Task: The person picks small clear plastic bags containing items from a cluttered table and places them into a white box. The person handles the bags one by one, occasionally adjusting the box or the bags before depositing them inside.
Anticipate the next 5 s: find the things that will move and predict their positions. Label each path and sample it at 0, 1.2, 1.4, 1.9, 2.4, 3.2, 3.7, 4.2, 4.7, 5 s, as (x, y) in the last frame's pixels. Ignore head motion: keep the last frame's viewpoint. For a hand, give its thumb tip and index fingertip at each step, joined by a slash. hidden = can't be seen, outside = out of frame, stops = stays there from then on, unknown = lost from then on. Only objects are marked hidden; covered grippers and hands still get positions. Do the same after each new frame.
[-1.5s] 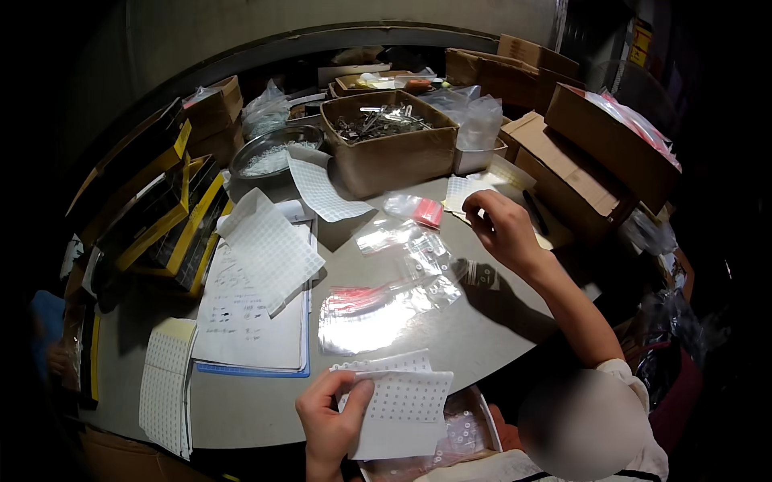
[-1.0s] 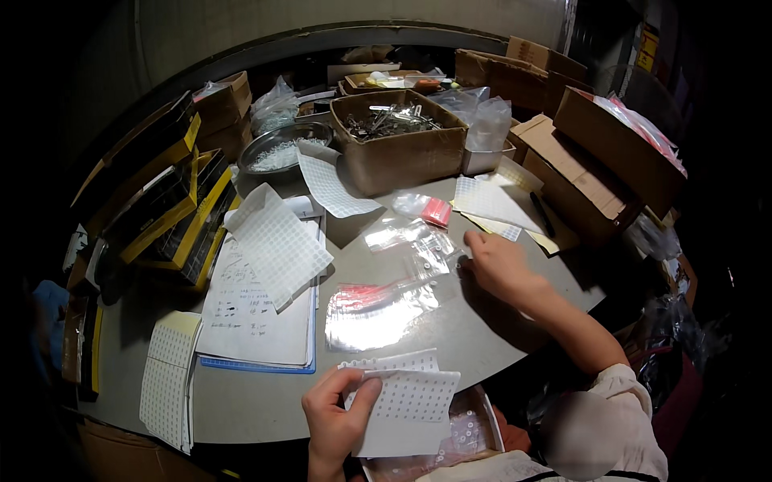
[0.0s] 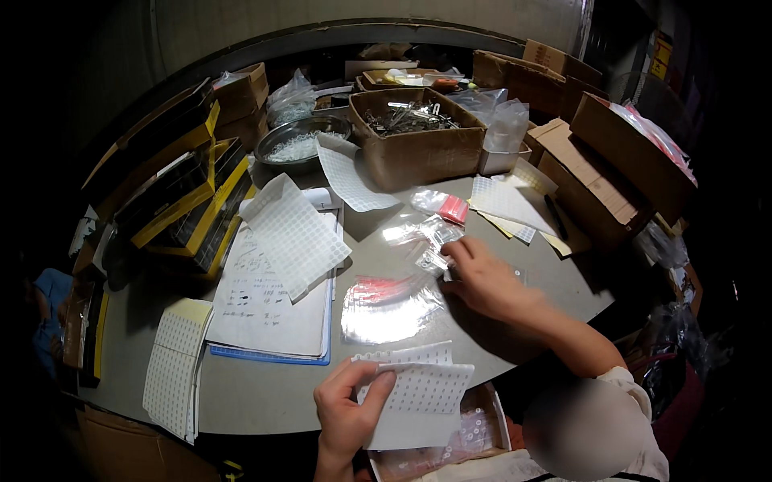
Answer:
white sticker sheet: (416, 396) (381, 408) (407, 405) (418, 406) (414, 417) (422, 398) stops
small clear zip bag: hidden hidden hidden hidden hidden (442, 234) (466, 295) (472, 316) stops
left hand: (388, 378)/(382, 372) (309, 380)/(312, 358) (350, 389)/(350, 377) (389, 387)/(386, 380) (396, 393)/(394, 382) (392, 385)/(390, 377) (394, 386)/(391, 377) (393, 384)/(390, 376) stops
right hand: (448, 284)/(447, 252) (484, 440)/(457, 432) (504, 396)/(491, 392) (399, 363)/(395, 345) (405, 382)/(390, 370) (449, 232)/(455, 229) (469, 294)/(488, 274) (462, 291)/(458, 280) (428, 267)/(426, 256) (441, 265)/(447, 247)

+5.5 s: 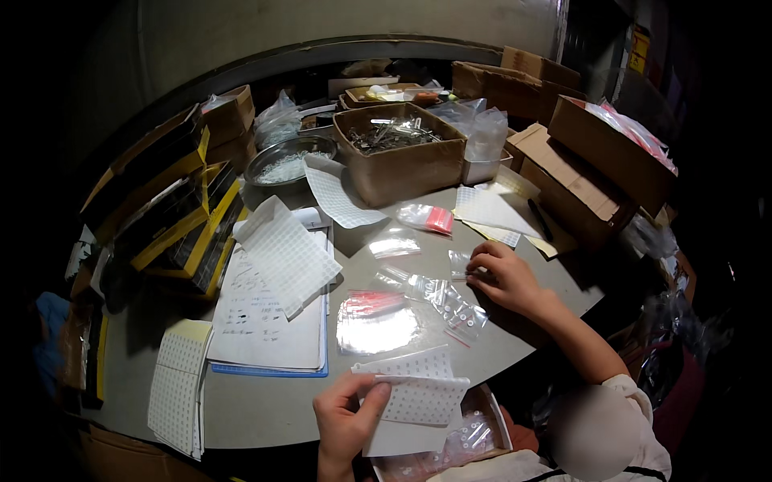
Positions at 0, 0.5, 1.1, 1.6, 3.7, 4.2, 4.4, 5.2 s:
white sticker sheet: (417, 399) (417, 400) (409, 399) (415, 398) (367, 412) (343, 425) (362, 421) (411, 392)
small clear zip bag: (466, 323) (466, 323) (466, 323) (466, 323) (470, 322) (475, 362) (481, 363) hidden
left hand: (384, 390)/(383, 381) (381, 389)/(380, 380) (376, 389)/(374, 381) (379, 390)/(377, 382) (299, 384)/(313, 371) (278, 392)/(282, 372) (290, 394)/(292, 373) (363, 386)/(365, 378)
right hand: (471, 281)/(471, 272) (462, 302)/(455, 286) (480, 291)/(476, 273) (475, 290)/(479, 295) (479, 336)/(456, 304) (498, 428)/(472, 425) (497, 386)/(477, 370) (434, 360)/(410, 321)

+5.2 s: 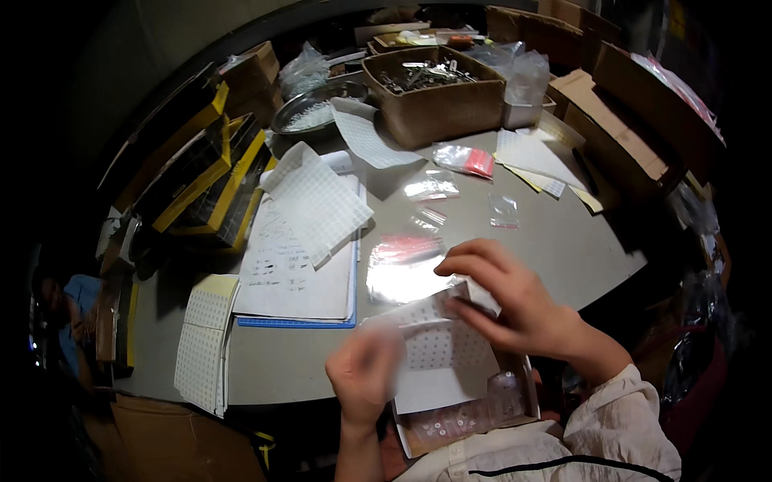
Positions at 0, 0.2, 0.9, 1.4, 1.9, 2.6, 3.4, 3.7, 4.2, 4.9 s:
white sticker sheet: (440, 349) (443, 357) (447, 347) (445, 353) (428, 352) (454, 370) (446, 384) (453, 370) (449, 369) (436, 372)
small clear zip bag: hidden hidden hidden hidden (434, 184) (479, 276) (480, 277) (480, 277) (503, 269) (528, 263)
small clear zip bag: hidden hidden hidden hidden hidden (490, 301) (487, 291) (487, 291) (481, 277) (515, 361)
left hand: (391, 340)/(394, 332) (408, 350)/(410, 338) (407, 346)/(408, 331) (399, 353)/(403, 338) (374, 352)/(376, 338) (422, 365)/(432, 353) (426, 360)/(426, 349) (421, 361)/(428, 349) (419, 357)/(423, 343) (383, 362)/(389, 346)
right hand: (468, 315)/(444, 271) (455, 306)/(444, 278) (512, 279)/(506, 264) (520, 278)/(516, 261) (460, 214)/(454, 194) (491, 260)/(499, 258) (433, 346)/(422, 335) (524, 310)/(518, 302) (501, 284)/(505, 273) (515, 366)/(502, 359)

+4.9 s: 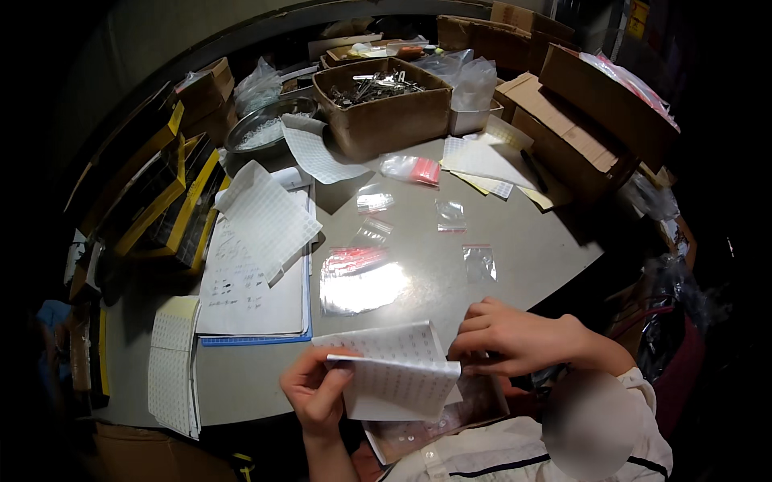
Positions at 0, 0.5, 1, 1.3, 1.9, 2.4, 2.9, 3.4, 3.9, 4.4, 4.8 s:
white sticker sheet: (396, 376) (382, 371) (390, 341) (385, 320) (388, 313) (392, 337) (397, 366) (403, 369) (403, 377) (406, 376) (403, 365)
left hand: (342, 371)/(347, 354) (330, 342)/(330, 337) (326, 333)/(327, 341) (332, 335)/(330, 349) (322, 353)/(312, 344) (318, 352)/(305, 344) (360, 347)/(357, 359) (369, 342)/(367, 350) (357, 342)/(356, 356) (364, 349)/(363, 345) (366, 341)/(364, 337)
right hand: (476, 364)/(462, 358) (401, 353)/(397, 324) (399, 332)/(398, 315) (402, 324)/(403, 305) (403, 322)/(395, 307) (416, 334)/(403, 317) (419, 343)/(413, 319) (422, 333)/(416, 324) (422, 336)/(415, 323) (426, 334)/(421, 327) (427, 318)/(418, 300)

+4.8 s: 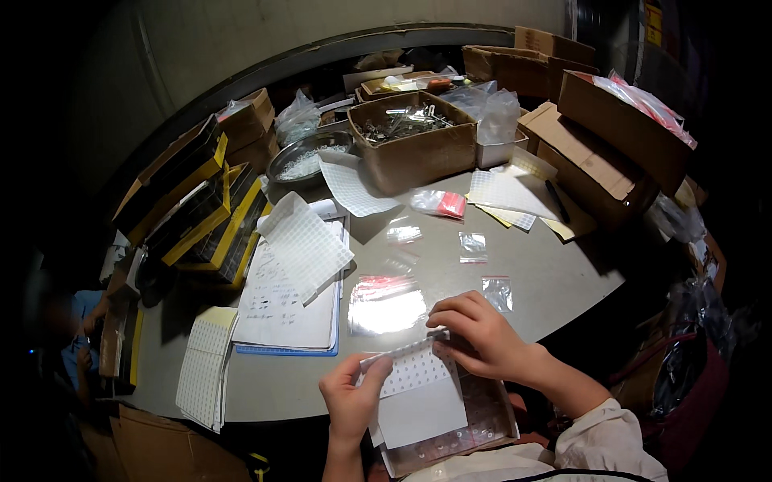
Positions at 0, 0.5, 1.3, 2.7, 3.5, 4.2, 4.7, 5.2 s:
small clear zip bag: (473, 247) (473, 247) (473, 247) (459, 291) hidden hidden hidden hidden
small clear zip bag: (497, 293) (497, 293) (481, 295) hidden hidden hidden hidden hidden
small clear zip bag: (401, 260) (401, 260) (401, 260) (401, 260) (426, 259) (422, 251) (456, 251) (451, 271)
right hand: (442, 344)/(434, 327) (451, 360)/(433, 345) (486, 298)/(492, 285) (472, 307)/(473, 299) (453, 254)/(440, 246) (434, 244)/(421, 231) (457, 248)/(454, 213) (430, 357)/(409, 343)

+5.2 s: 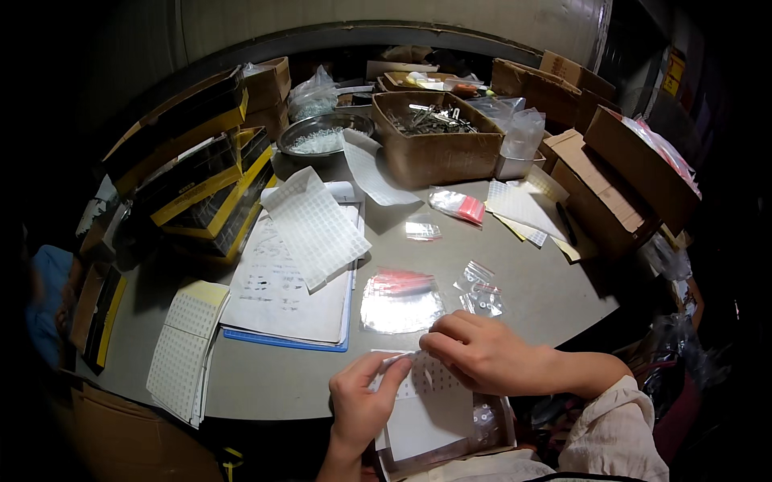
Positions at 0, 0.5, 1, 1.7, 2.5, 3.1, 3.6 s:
right hand: (446, 361)/(429, 344) (459, 385)/(439, 379) (429, 295)/(430, 288) (454, 299)/(451, 289) (425, 308)/(418, 292) (432, 346)/(426, 327) (447, 350)/(436, 341)

